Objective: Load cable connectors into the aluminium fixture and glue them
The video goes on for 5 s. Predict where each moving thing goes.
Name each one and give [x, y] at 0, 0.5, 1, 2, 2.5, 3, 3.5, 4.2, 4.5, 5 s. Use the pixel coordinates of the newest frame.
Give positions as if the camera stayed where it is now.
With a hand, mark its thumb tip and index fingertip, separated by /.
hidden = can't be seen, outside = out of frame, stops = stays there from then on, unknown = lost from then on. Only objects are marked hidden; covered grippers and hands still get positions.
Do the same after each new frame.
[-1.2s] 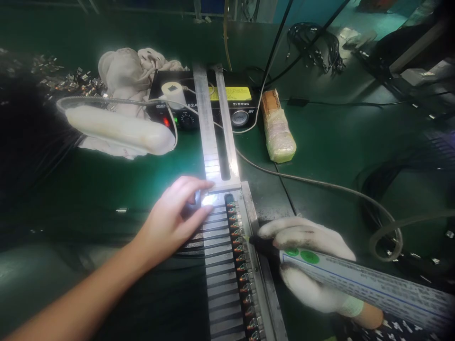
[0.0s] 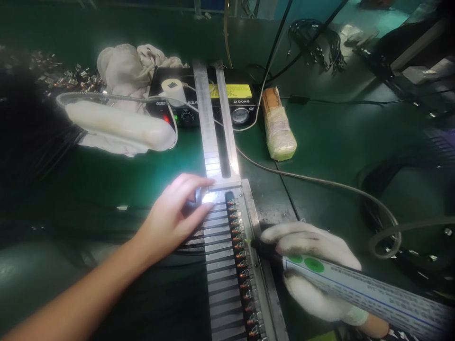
glue dispenser syringe with white label and green stickers: [352, 285] [352, 287] [356, 282] [360, 304] [358, 296] [364, 316] [365, 315] [364, 311] [372, 316] [370, 332]
right hand: [282, 263]/[276, 254] [283, 262]/[278, 259] [282, 263]/[281, 251] [289, 278]/[282, 272] [287, 269]/[281, 265] [293, 288]/[285, 283] [292, 288]/[285, 282] [292, 285]/[285, 277] [297, 288]/[293, 280] [294, 301]/[289, 292]

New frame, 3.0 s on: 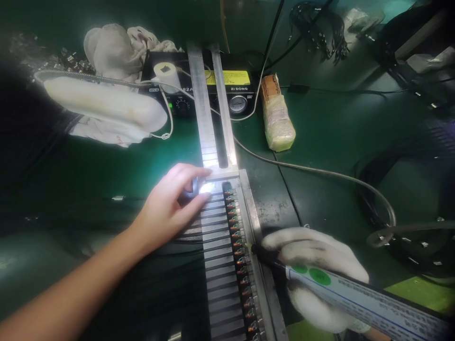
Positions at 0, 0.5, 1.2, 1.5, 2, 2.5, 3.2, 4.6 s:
glue dispenser syringe with white label and green stickers: [355, 296] [356, 295] [355, 291] [363, 296] [361, 310] [361, 311] [367, 310] [374, 331]
right hand: [287, 273]/[280, 267] [287, 272]/[280, 266] [286, 270]/[279, 262] [291, 273]/[287, 264] [288, 285]/[283, 275] [294, 285]/[287, 285] [297, 286]/[290, 278] [296, 297]/[291, 296]

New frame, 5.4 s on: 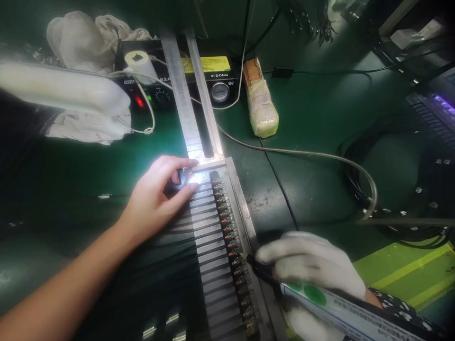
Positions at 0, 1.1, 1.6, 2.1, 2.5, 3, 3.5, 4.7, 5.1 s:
glue dispenser syringe with white label and green stickers: [346, 314] [353, 314] [351, 313] [354, 313] outside outside outside outside outside
right hand: [286, 290]/[276, 287] [287, 288]/[278, 289] [285, 288]/[279, 289] [281, 289]/[274, 281] [299, 325]/[285, 307] [287, 313]/[280, 301] [290, 314]/[283, 306] [294, 326]/[286, 317] [300, 325]/[290, 326]

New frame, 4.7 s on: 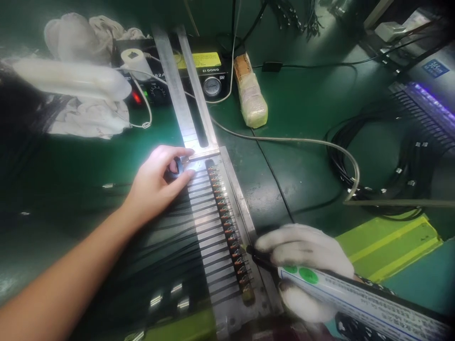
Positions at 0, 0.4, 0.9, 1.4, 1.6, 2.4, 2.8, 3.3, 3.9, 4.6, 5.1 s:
glue dispenser syringe with white label and green stickers: [345, 295] [348, 297] [347, 296] [346, 293] [352, 299] [355, 315] [359, 321] [356, 317] outside [366, 340] [366, 337]
right hand: [279, 277]/[272, 269] [283, 276]/[274, 274] [282, 277]/[273, 271] [280, 275]/[271, 268] [283, 282]/[274, 271] [284, 289]/[276, 281] [287, 298]/[279, 289] [287, 289]/[277, 285] [295, 313]/[284, 306] [294, 306]/[282, 303] [294, 305]/[284, 302]

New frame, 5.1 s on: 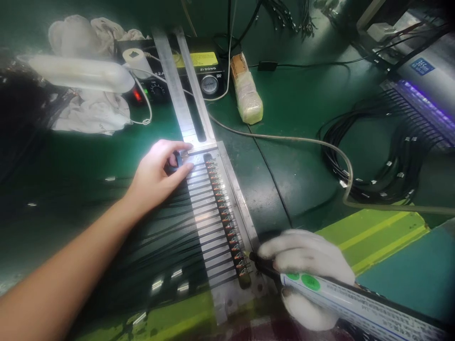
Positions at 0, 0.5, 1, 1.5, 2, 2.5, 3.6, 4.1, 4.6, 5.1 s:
glue dispenser syringe with white label and green stickers: [346, 301] [346, 297] [364, 328] [358, 323] [360, 326] [357, 319] outside [367, 340] outside outside
right hand: [284, 281]/[275, 276] [282, 282]/[273, 271] [297, 304]/[284, 291] [287, 293]/[276, 285] [288, 300]/[278, 290] [288, 292]/[277, 287] [294, 310]/[283, 304] [292, 313]/[282, 300] [294, 313]/[284, 302] [307, 333]/[293, 317]

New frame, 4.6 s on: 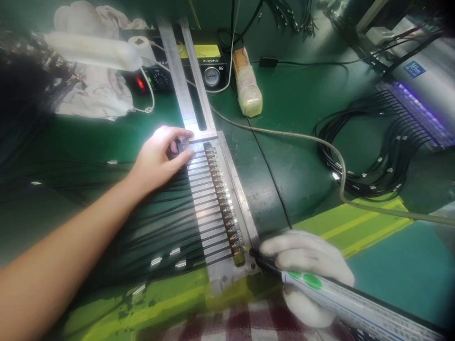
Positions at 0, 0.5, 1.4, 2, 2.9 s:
glue dispenser syringe with white label and green stickers: [348, 301] [358, 315] [353, 315] [352, 313] [350, 307]
right hand: [282, 281]/[273, 270] [293, 295]/[280, 281] [285, 294]/[275, 281] [287, 290]/[275, 283] [282, 290]/[273, 274]

